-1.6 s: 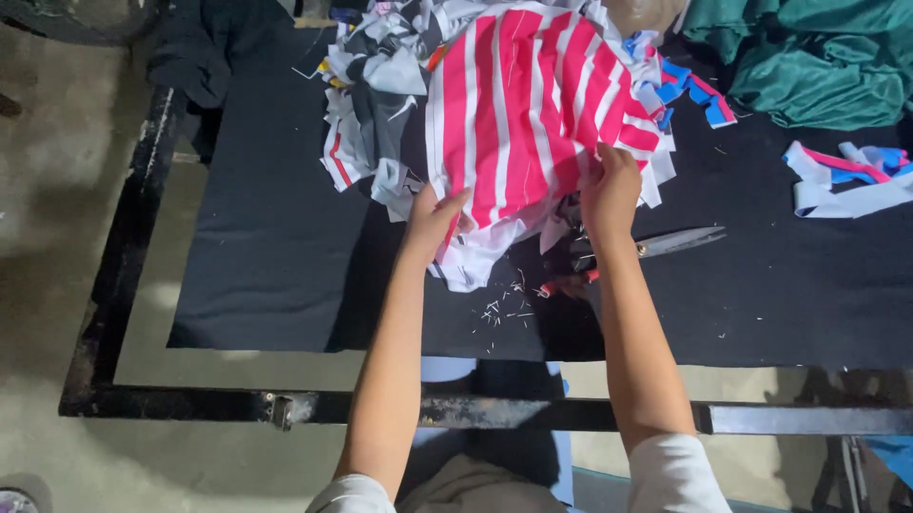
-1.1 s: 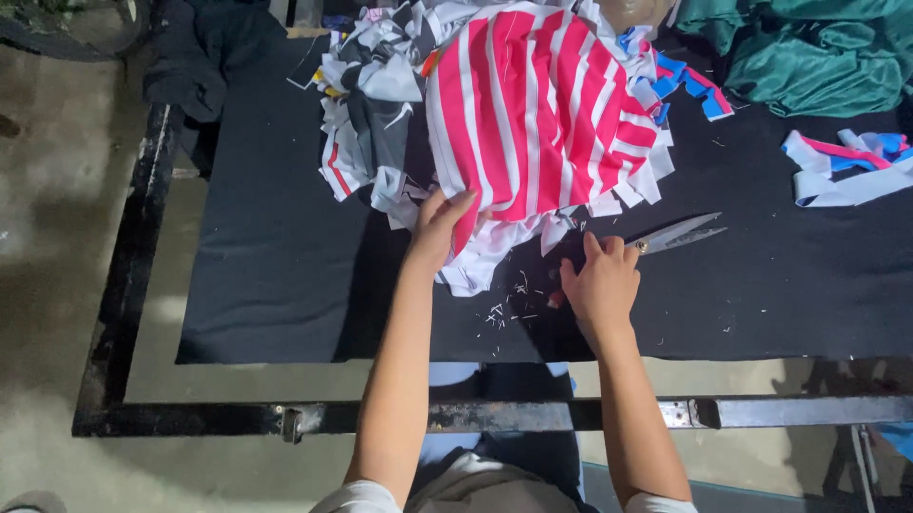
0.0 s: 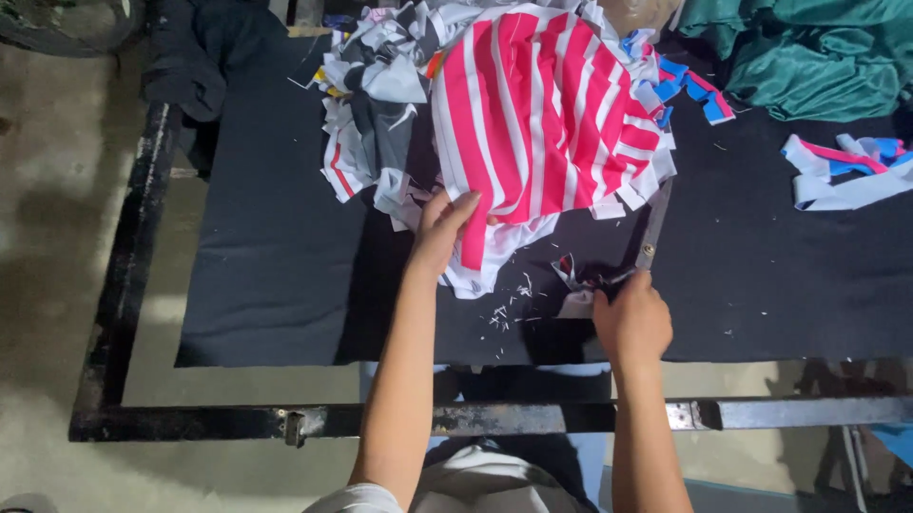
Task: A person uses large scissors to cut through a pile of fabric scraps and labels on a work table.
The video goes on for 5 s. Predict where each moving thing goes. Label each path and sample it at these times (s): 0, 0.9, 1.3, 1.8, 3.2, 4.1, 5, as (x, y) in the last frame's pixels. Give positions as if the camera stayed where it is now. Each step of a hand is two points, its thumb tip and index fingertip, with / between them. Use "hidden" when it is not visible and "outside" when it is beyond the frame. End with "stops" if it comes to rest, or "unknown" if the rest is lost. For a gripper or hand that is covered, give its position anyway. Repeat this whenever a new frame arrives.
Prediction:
large scissors with cloth-wrapped handles: (646, 254) (617, 274) (646, 266) (525, 315) (508, 280) (516, 289) (507, 278)
left hand: (496, 188)/(486, 183) (483, 195)/(470, 186) (482, 190)/(470, 179) (470, 191)/(465, 171) (498, 207)/(484, 170) (494, 208)/(487, 192) (493, 211)/(482, 198)
right hand: (600, 296)/(633, 289) (676, 295)/(646, 329) (716, 331)/(609, 278) (559, 401)/(506, 353) (492, 343)/(486, 308) (514, 348)/(493, 328) (497, 341)/(487, 318)

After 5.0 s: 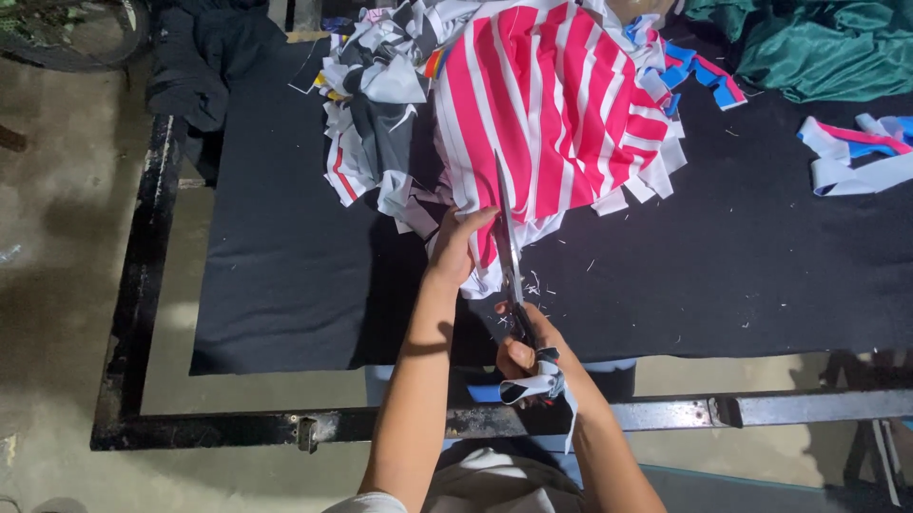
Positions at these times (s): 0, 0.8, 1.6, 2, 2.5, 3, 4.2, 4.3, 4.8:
large scissors with cloth-wrapped handles: (512, 281) (514, 271) (517, 274) (516, 276) (515, 277) (516, 277) (591, 314) (597, 310) (569, 275)
left hand: (496, 212)/(485, 199) (501, 215)/(494, 196) (508, 219)/(498, 194) (505, 222)/(495, 197) (505, 222)/(497, 197) (503, 225)/(495, 199) (472, 191)/(472, 182) (470, 192)/(472, 178) (474, 180)/(466, 177)
right hand: (504, 345)/(493, 321) (508, 332)/(488, 300) (513, 324)/(492, 309) (515, 328)/(497, 321) (508, 327)/(496, 324) (509, 331)/(494, 326) (563, 407)/(565, 326) (579, 397)/(597, 316) (537, 370)/(547, 283)

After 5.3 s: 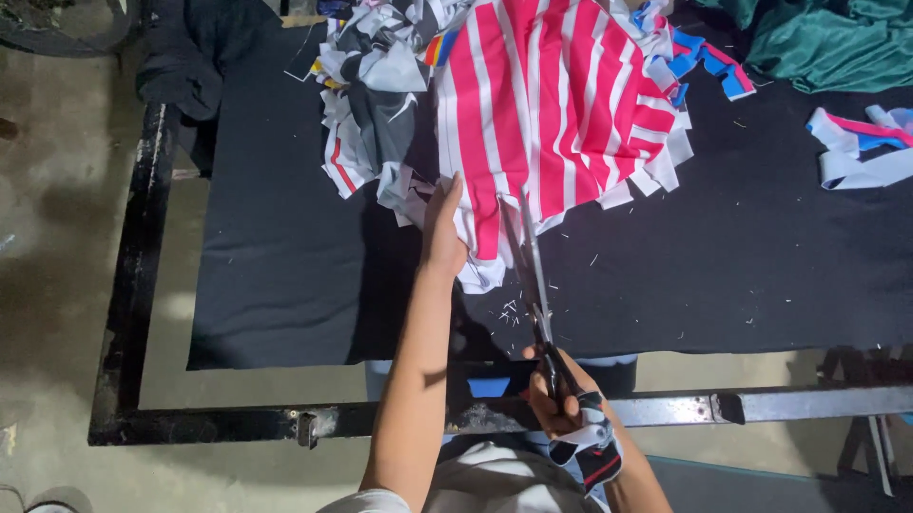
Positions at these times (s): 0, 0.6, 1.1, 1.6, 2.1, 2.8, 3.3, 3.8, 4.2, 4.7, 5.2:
large scissors with cloth-wrapped handles: (539, 313) (536, 307) (536, 296) (537, 278) (541, 269) (534, 270) (529, 262) stops
left hand: (460, 177)/(468, 161) (449, 179)/(455, 163) (459, 185)/(449, 174) (456, 183)/(449, 174) (473, 180)/(484, 172) (500, 193)/(489, 208) (494, 181)/(475, 187) (488, 192)/(483, 191) stops
right hand: (571, 405)/(525, 353) (556, 398)/(520, 347) (541, 381)/(519, 331) (584, 344)/(526, 309) (557, 315)/(535, 311) (558, 312)/(541, 324) (549, 305)/(531, 317) (544, 311)/(530, 305) (536, 313)/(533, 310) (526, 320)/(529, 314) (531, 304)/(512, 306)

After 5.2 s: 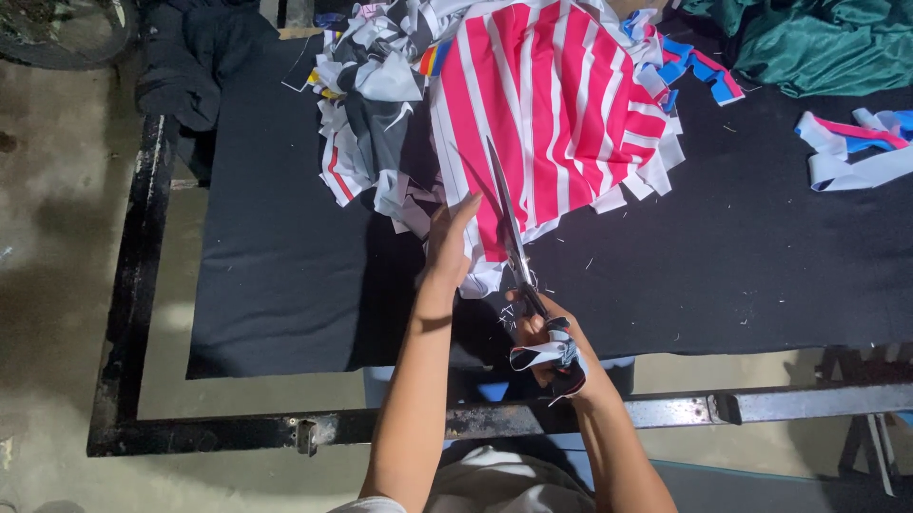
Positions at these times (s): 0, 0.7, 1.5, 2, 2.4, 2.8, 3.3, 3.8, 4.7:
right hand: (527, 307)/(508, 309) (525, 304)/(515, 314) (523, 303)/(516, 328) (519, 314)/(517, 345) (525, 322)/(527, 335) (523, 314)/(524, 336) (516, 301)/(514, 336) (517, 289)/(511, 336) (513, 320)/(509, 320)

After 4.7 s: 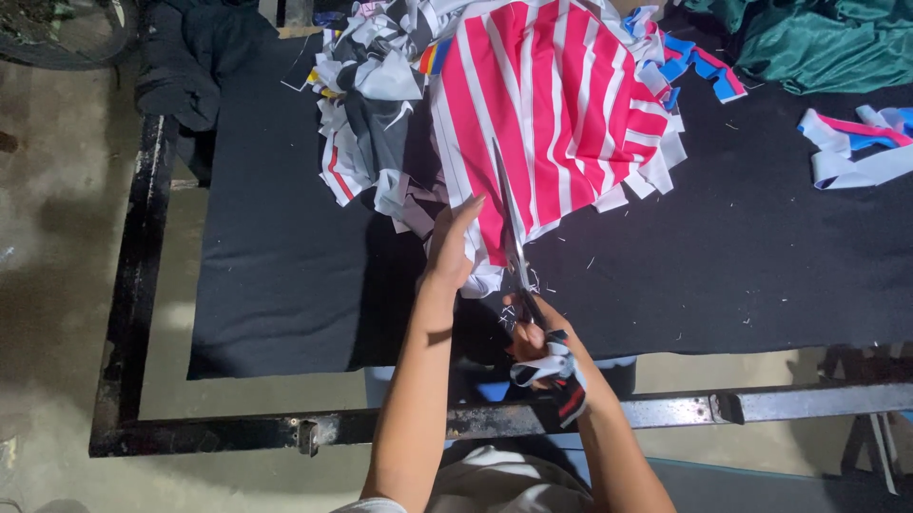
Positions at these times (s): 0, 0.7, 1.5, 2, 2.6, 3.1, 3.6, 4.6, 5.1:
large scissors with cloth-wrapped handles: (519, 271) (529, 308) (513, 286) (499, 265) (499, 251) (508, 255) stops
left hand: (488, 197)/(487, 185) (459, 189)/(466, 186) (479, 220)/(480, 201) (475, 187)/(452, 207) (490, 184)/(470, 194) (493, 189)/(477, 192) (484, 202)/(472, 204) (492, 191)/(474, 193) (494, 193)/(476, 195)
right hand: (513, 321)/(510, 320) (554, 368)/(516, 345) (515, 345)/(507, 305) (495, 327)/(489, 298) (494, 311)/(487, 281) (500, 309)/(492, 277) (499, 307)/(493, 272) stops

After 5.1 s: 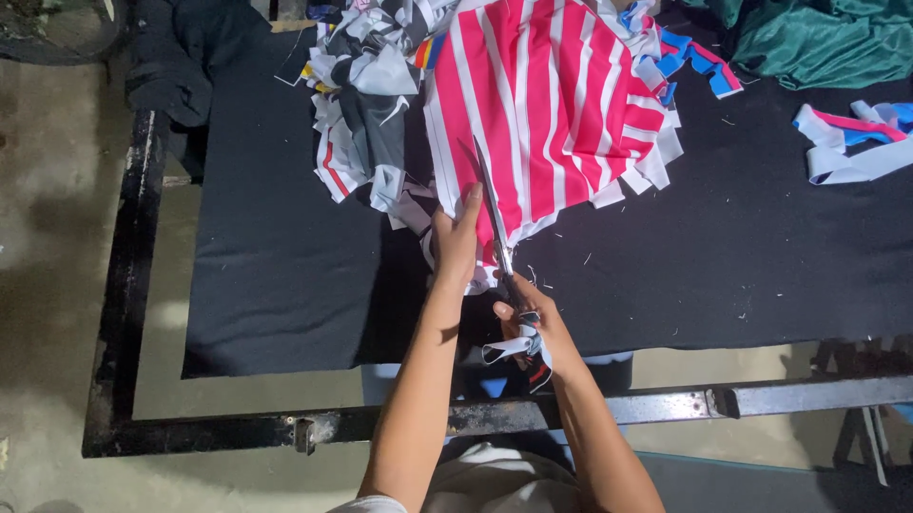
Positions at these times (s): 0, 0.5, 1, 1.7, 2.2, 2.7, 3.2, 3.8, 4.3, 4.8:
large scissors with cloth-wrapped handles: (504, 254) (503, 254) (502, 256) (513, 281) (632, 236) (669, 194) (649, 182) (642, 177) (631, 183) (558, 128)
left hand: (490, 191)/(472, 193) (492, 187)/(479, 190) (490, 189)/(477, 193) (486, 186)/(466, 188) (458, 175)/(443, 193) (514, 147)/(503, 151) (419, 58)/(428, 111) (447, 48)/(444, 25) (436, 55)/(408, 33) (480, 164)/(458, 143)
right hand: (489, 308)/(489, 273) (487, 308)/(486, 274) (488, 309)/(486, 274) (521, 323)/(497, 296) (605, 297)/(612, 255) (633, 212)/(645, 197) (611, 218)/(616, 206) (610, 214)/(611, 211) (600, 221)/(605, 218) (497, 180)/(553, 142)

